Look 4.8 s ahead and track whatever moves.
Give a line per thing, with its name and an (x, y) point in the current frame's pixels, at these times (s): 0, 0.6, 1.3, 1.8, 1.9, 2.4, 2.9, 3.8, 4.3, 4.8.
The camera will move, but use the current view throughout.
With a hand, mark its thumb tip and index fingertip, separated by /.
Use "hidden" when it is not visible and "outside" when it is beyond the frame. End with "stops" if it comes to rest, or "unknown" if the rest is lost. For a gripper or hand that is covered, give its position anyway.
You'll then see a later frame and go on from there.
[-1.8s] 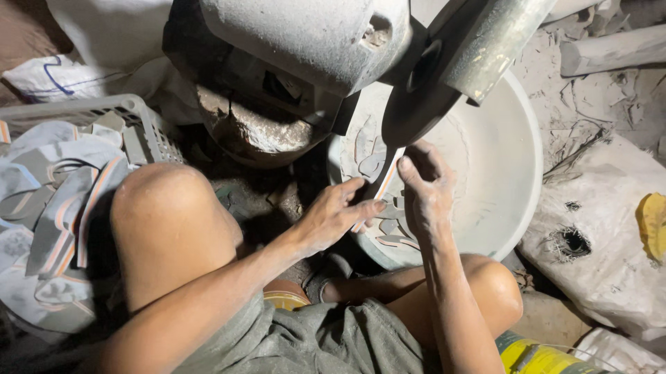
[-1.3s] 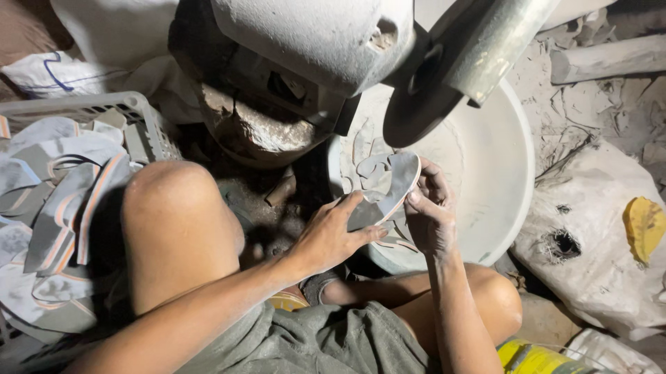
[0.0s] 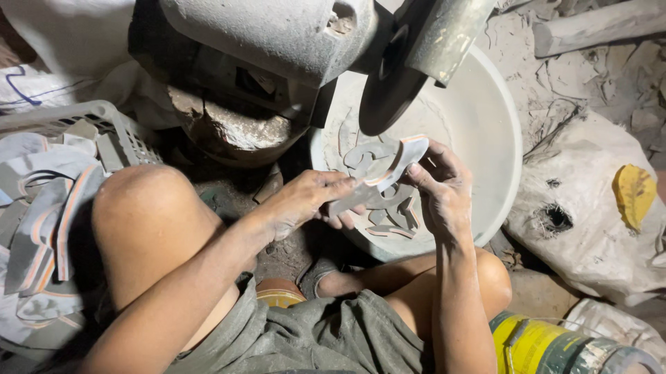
curved grey foam piece with orange stripe: (385, 179) (378, 148) (372, 147) (346, 176) (355, 173) (362, 161) (356, 170) (368, 162) (172, 117) (48, 222)
left hand: (353, 184)/(363, 190) (385, 173)/(385, 168) (379, 166)/(380, 167) (348, 220)/(350, 208) (352, 225)/(347, 205) (366, 190)/(353, 171) (348, 219)/(345, 214) (368, 191)/(359, 166) (145, 185)/(123, 142) (33, 233)/outside
right hand: (412, 165)/(418, 142) (397, 122)/(412, 89) (389, 117)/(403, 93) (360, 175)/(372, 145) (370, 177)/(381, 149) (382, 137)/(388, 118) (375, 169)/(382, 143) (388, 136)/(398, 109) (359, 162)/(358, 151) (341, 170)/(342, 158)

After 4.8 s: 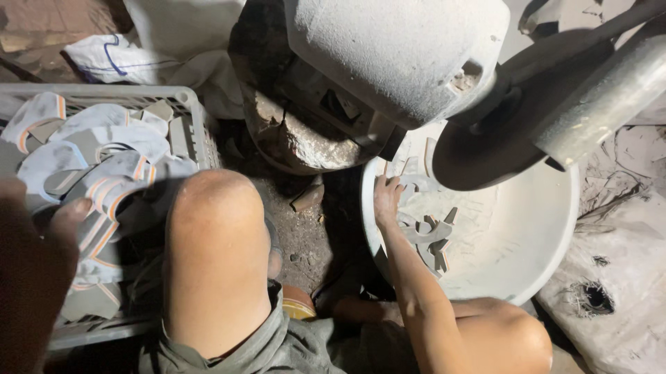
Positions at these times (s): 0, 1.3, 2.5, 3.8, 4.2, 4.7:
curved grey foam piece with blue stripe: hidden (443, 200) (430, 190) (430, 187) (430, 187) (422, 229)
left hand: (92, 209)/(41, 212) (428, 234)/(420, 205) (435, 208)/(421, 194) (441, 202)/(426, 194) (436, 204)/(418, 191) (397, 269)/(385, 226)
right hand: (377, 189)/(380, 177) (475, 192)/(482, 164) (462, 165)/(467, 156) (464, 172)/(473, 165) (457, 166)/(462, 159) (433, 238)/(445, 201)

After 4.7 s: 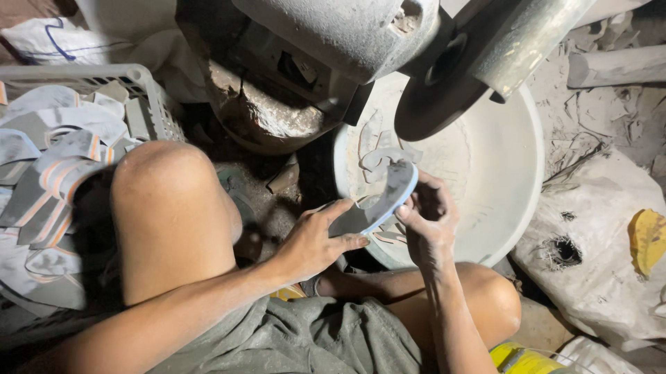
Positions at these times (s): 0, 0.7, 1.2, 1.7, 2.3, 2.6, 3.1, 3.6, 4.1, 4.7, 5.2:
curved grey foam piece with blue stripe: (389, 197) (391, 182) (440, 193) (436, 157) (423, 140) (404, 151) (379, 182) (410, 143) (407, 145) (370, 186) (387, 185)
left hand: (367, 239)/(355, 199) (376, 227)/(360, 187) (388, 201)/(388, 194) (417, 193)/(414, 175) (419, 176)/(414, 169) (401, 191)/(396, 188) (365, 234)/(357, 214) (406, 184)/(403, 174) (402, 185)/(385, 164) (356, 238)/(349, 217) (366, 229)/(356, 208)
right hand: (399, 204)/(410, 168) (402, 191)/(412, 158) (449, 185)/(461, 160) (437, 145)/(455, 114) (435, 124)/(452, 91) (415, 144)/(429, 116) (392, 193)/(398, 172) (433, 133)/(455, 101) (427, 129)/(438, 113) (383, 193)/(396, 169) (403, 191)/(420, 163)

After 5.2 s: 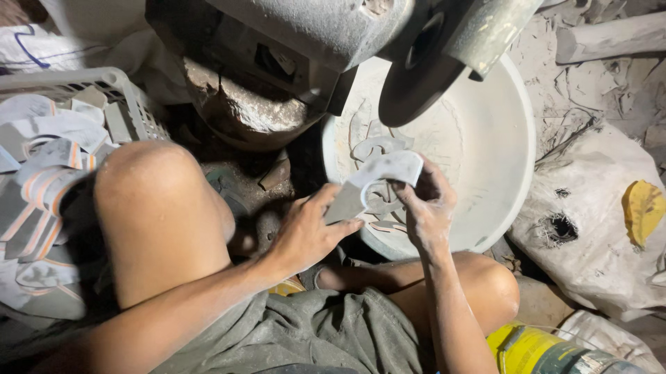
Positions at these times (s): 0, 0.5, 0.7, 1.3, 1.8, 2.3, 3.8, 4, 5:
curved grey foam piece with blue stripe: (373, 177) (381, 154) (368, 168) (200, 183) (43, 197) stops
curved grey foam piece with orange stripe: hidden hidden hidden (357, 211) (373, 162) (403, 148) (379, 201) (388, 189) (373, 183)
left hand: (359, 223)/(348, 203) (375, 192)/(374, 186) (355, 212)/(348, 207) (165, 118)/(134, 76) (336, 213)/(317, 183) (390, 187)/(382, 162) (365, 243)/(350, 201) (363, 234)/(350, 195) (360, 224)/(347, 188)
right hand: (395, 183)/(410, 153) (394, 135)/(408, 112) (378, 164)/(389, 138) (352, 198)/(361, 189) (380, 177)/(387, 146) (427, 139)/(428, 110) (395, 201)/(402, 164) (405, 198)/(412, 159) (384, 186)/(396, 156)

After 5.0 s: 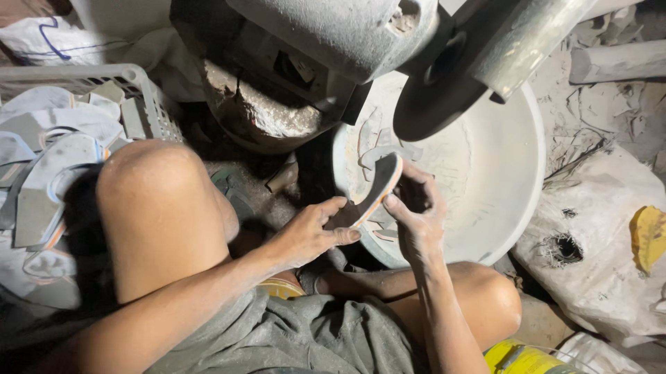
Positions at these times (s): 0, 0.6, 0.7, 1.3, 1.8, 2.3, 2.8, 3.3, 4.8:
curved grey foam piece with orange stripe: (377, 193) (408, 174) (404, 163) (401, 161) (396, 165) (368, 183) (398, 162) (369, 176) (240, 85)
left hand: (362, 235)/(350, 196) (387, 210)/(385, 208) (399, 210)/(396, 193) (407, 183)/(405, 173) (398, 192)/(384, 168) (361, 235)/(350, 220) (397, 193)/(388, 173) (364, 214)/(353, 204) (265, 184)/(262, 150)
right hand: (388, 198)/(401, 167) (430, 171)/(446, 142) (427, 163)/(444, 129) (423, 131)/(441, 99) (417, 138)/(434, 110) (381, 191)/(390, 167) (425, 143)/(441, 114) (382, 165)/(392, 144) (398, 190)/(397, 178)

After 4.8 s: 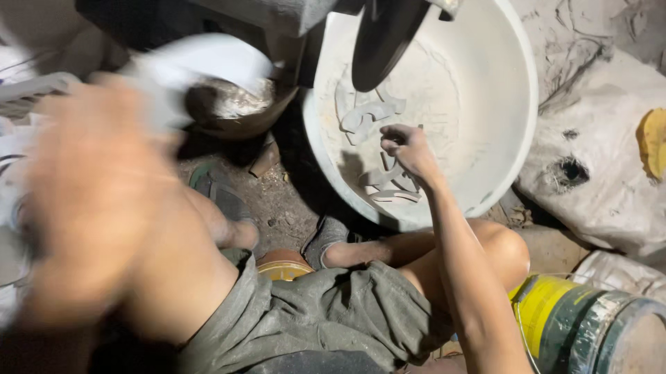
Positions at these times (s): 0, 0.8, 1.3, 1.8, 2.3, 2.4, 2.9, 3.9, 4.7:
curved grey foam piece with orange stripe: (193, 64) (6, 207) stops
curved grey foam piece with orange stripe: hidden (401, 169) (382, 125) (364, 120) (358, 117) (357, 115) (359, 142) (358, 122) (379, 152)
left hand: (228, 164)/(216, 128) (272, 178)/(261, 157) (372, 170)/(354, 137) (371, 144)/(351, 121) (370, 130)/(365, 141) (369, 129)/(365, 142) (351, 184)/(330, 158) (365, 141)/(349, 126) (350, 171)/(351, 163)
right hand: (386, 149)/(383, 137) (386, 158)/(395, 154) (403, 116)/(393, 114) (393, 91)/(392, 61) (389, 83)/(390, 69) (388, 83)/(390, 70) (366, 131)/(370, 102) (378, 92)/(384, 73) (401, 144)/(415, 106)

